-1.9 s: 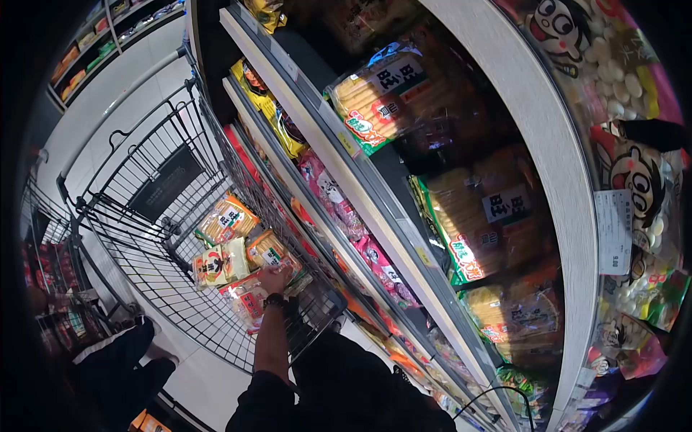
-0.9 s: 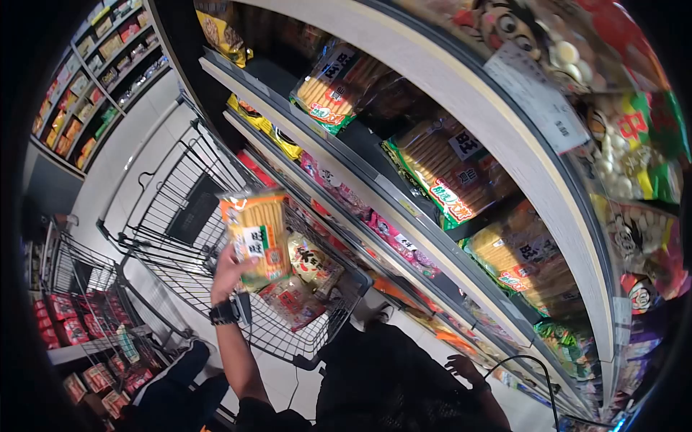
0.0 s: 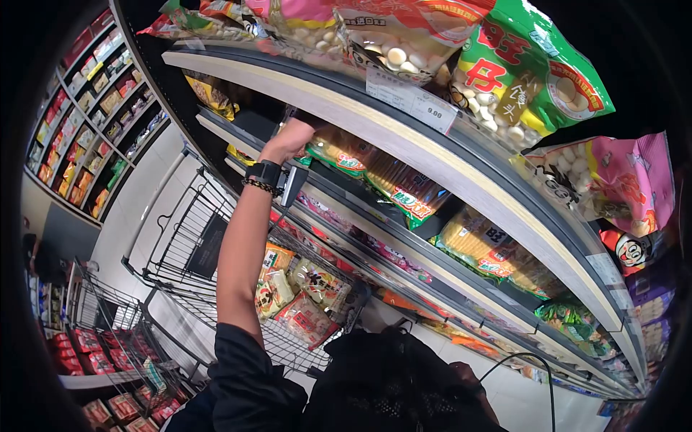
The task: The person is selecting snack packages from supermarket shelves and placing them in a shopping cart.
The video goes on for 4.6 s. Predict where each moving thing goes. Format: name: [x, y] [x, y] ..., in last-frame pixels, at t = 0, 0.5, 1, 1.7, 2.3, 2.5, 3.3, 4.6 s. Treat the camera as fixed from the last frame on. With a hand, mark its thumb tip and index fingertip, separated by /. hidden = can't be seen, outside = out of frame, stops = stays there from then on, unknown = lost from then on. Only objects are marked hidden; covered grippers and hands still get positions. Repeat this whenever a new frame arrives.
red and white snow cracker pack: [306, 320] [306, 320] [306, 320] [312, 322] [313, 320] [315, 322] [376, 223] [408, 202]
left hand: [332, 122]/[332, 116] [309, 133]/[312, 116] [357, 163]/[326, 148] [292, 312]/[282, 315] [308, 327]/[313, 328] [313, 327]/[309, 321] [365, 211]/[352, 178] [377, 138]/[396, 145]
right hand: [453, 369]/[449, 363] [451, 367]/[448, 361] [446, 362]/[442, 360] [464, 382]/[462, 379] [469, 387]/[464, 387] [464, 377]/[460, 374] [441, 333]/[436, 316] [445, 204]/[448, 233]

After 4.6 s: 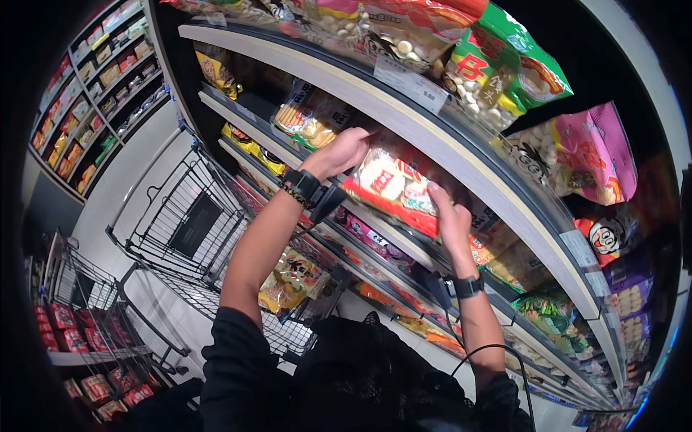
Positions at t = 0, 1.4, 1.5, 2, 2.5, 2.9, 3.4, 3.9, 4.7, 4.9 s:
red and white snow cracker pack: [396, 186] [439, 288] [439, 288] [431, 292] [426, 288] [395, 205] [396, 167] [390, 171] [389, 165] [389, 165]
left hand: [375, 122]/[390, 131] [399, 164]/[386, 145] [406, 169]/[388, 152] [415, 204]/[403, 174] [414, 172]/[408, 147] [343, 178]/[352, 167] [364, 153]/[356, 145] [366, 173]/[358, 154] [253, 274]/[251, 266] [255, 284]/[260, 286]
right hand: [431, 185]/[432, 215] [465, 306]/[464, 286] [467, 307]/[468, 287] [458, 310]/[458, 289] [455, 310]/[455, 286] [433, 233]/[436, 216] [422, 175]/[421, 198] [405, 185]/[414, 207] [393, 248]/[404, 216] [384, 307]/[378, 293]

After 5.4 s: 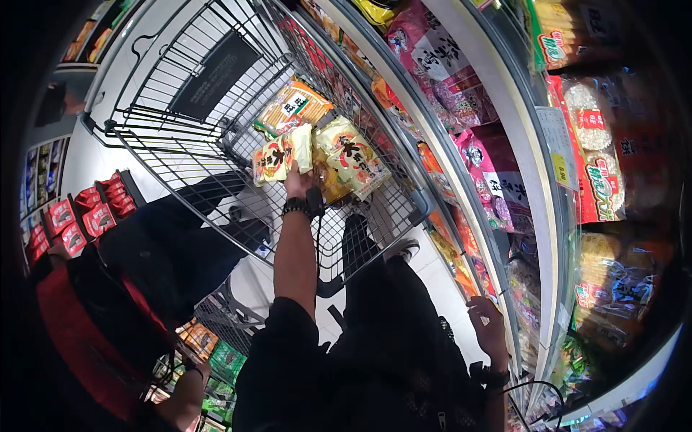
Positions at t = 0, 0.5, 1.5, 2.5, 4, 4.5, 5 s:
cream rice cracker bag: [283, 154] [339, 214] hidden hidden hidden hidden hidden
left hand: [292, 166]/[300, 165] [348, 227]/[352, 215] outside unknown
right hand: [472, 311]/[471, 299] [452, 300]/[457, 270] [512, 301]/[509, 257] [517, 269]/[518, 241] [506, 276]/[505, 251] unknown

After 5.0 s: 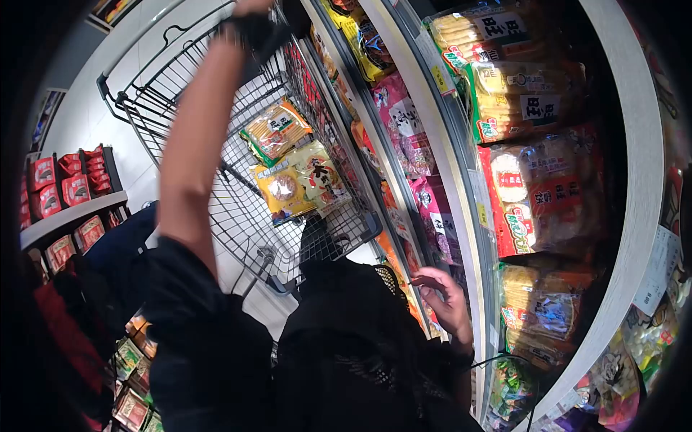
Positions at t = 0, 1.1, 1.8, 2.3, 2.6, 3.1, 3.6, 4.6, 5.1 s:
cream rice cracker bag: [321, 177] [321, 167] [294, 164] outside outside outside outside outside outside
left hand: outside [314, 180]/[310, 180] [287, 179]/[286, 167] outside outside outside outside [290, 207]/[274, 208] [293, 195]/[288, 192]
right hand: [420, 289]/[420, 270] [410, 292]/[407, 277] [404, 290]/[402, 277] [412, 294]/[411, 277] [421, 298]/[422, 283] [425, 303]/[426, 287] [421, 300]/[421, 284] [403, 294]/[401, 280] [405, 300]/[404, 289]

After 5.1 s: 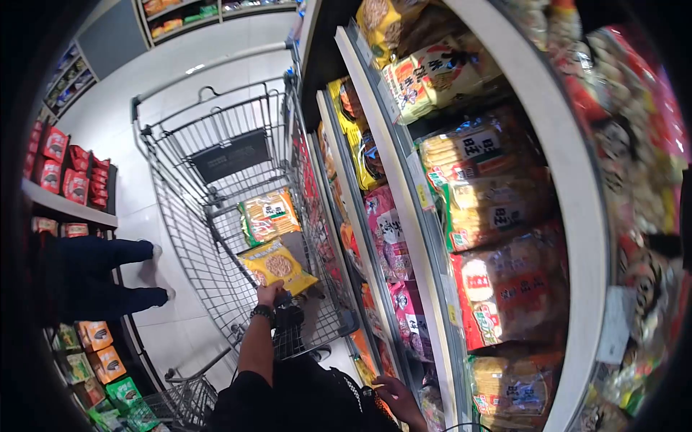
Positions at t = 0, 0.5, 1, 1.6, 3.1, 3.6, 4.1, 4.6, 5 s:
yellow snack bag: [278, 268] [320, 279] [367, 285] [371, 336] [304, 176] [330, 51] [390, 41] [384, 42] [389, 51]
metal shopping cart: [249, 211] [249, 211] [249, 211] [245, 223] [222, 93] [230, 67] [241, 25] stops
left hand: [282, 284]/[278, 281] [283, 317]/[289, 288] [292, 339]/[288, 310] [255, 355]/[259, 344] [222, 186]/[224, 163] [217, 149]/[224, 139] [359, 34]/[363, 5] [364, 61]/[364, 23] [367, 56]/[371, 12]
right hand: [378, 389]/[377, 379] [354, 352]/[358, 325] [371, 328]/[381, 307] [380, 381]/[393, 359] [300, 184]/[313, 171] [349, 37]/[364, 24] [378, 29]/[393, 11] [381, 33]/[393, 12] [379, 51]/[397, 48]

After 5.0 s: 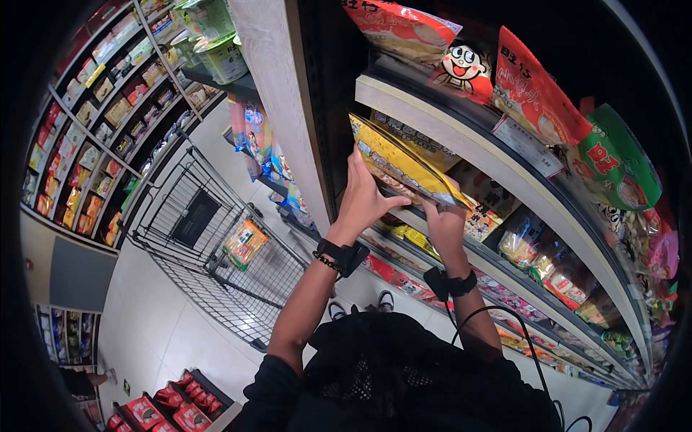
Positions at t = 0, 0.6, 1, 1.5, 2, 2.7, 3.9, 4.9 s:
yellow snack bag: [407, 167] [396, 162] [406, 161] [413, 163] [409, 170] [432, 162] [406, 162] [439, 164]
left hand: [406, 201]/[361, 141] [411, 201]/[365, 144] [412, 201]/[357, 147] [307, 324]/[294, 299] [307, 327]/[295, 310] [433, 175]/[378, 126] [402, 173]/[359, 141] [315, 326]/[312, 302]
right hand: [422, 197]/[432, 179] [417, 196]/[428, 183] [421, 195]/[421, 187] [421, 197]/[428, 190] [419, 202]/[436, 187] [430, 199]/[445, 189] [416, 216]/[433, 190] [395, 298]/[397, 278]

